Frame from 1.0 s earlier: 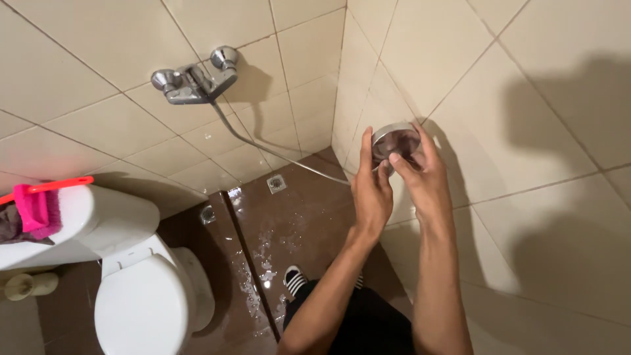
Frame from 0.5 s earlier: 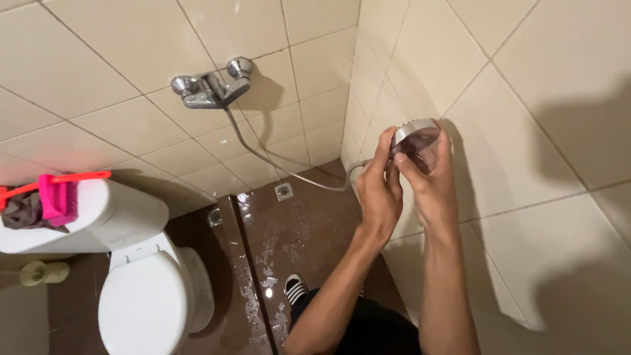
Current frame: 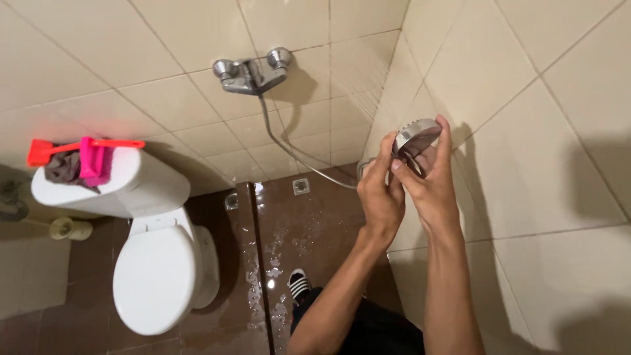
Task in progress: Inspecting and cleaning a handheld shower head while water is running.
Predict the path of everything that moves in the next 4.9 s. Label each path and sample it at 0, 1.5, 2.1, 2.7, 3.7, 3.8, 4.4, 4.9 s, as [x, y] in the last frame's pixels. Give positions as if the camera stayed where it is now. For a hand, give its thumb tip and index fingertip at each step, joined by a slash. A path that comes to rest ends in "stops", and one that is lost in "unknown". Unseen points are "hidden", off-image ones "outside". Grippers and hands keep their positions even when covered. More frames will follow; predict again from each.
chrome handheld shower head with hose: [417, 140] [337, 162] [277, 152] [246, 159] [192, 181] [189, 186] [208, 206] [227, 210]
left hand: [396, 162]/[390, 133] [321, 185]/[305, 155] [264, 175]/[246, 147] [234, 180]/[213, 155] [187, 203]/[163, 179] [184, 204]/[160, 183] [199, 223]/[185, 206] [215, 226]/[204, 212]
right hand: [396, 163]/[438, 118] [336, 174]/[361, 144] [282, 167]/[295, 134] [255, 175]/[266, 140] [191, 197]/[214, 157] [190, 201]/[215, 163] [212, 215]/[217, 201] [233, 216]/[236, 208]

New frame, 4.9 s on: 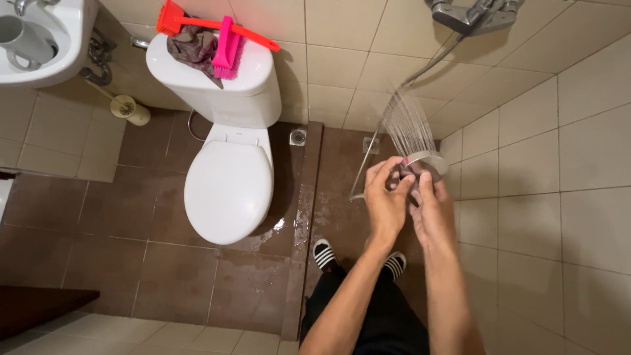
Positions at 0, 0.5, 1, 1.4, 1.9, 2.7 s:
chrome handheld shower head with hose: [424, 166] [455, 163] [524, 137] [579, 138] [623, 123] outside
left hand: [412, 180]/[402, 160] [439, 176]/[435, 155] [508, 165]/[511, 125] [559, 158]/[558, 126] [600, 145]/[607, 108] outside
right hand: [427, 174]/[419, 165] [454, 176]/[457, 164] [516, 153]/[511, 142] [577, 152]/[567, 144] [615, 138]/[616, 125] outside

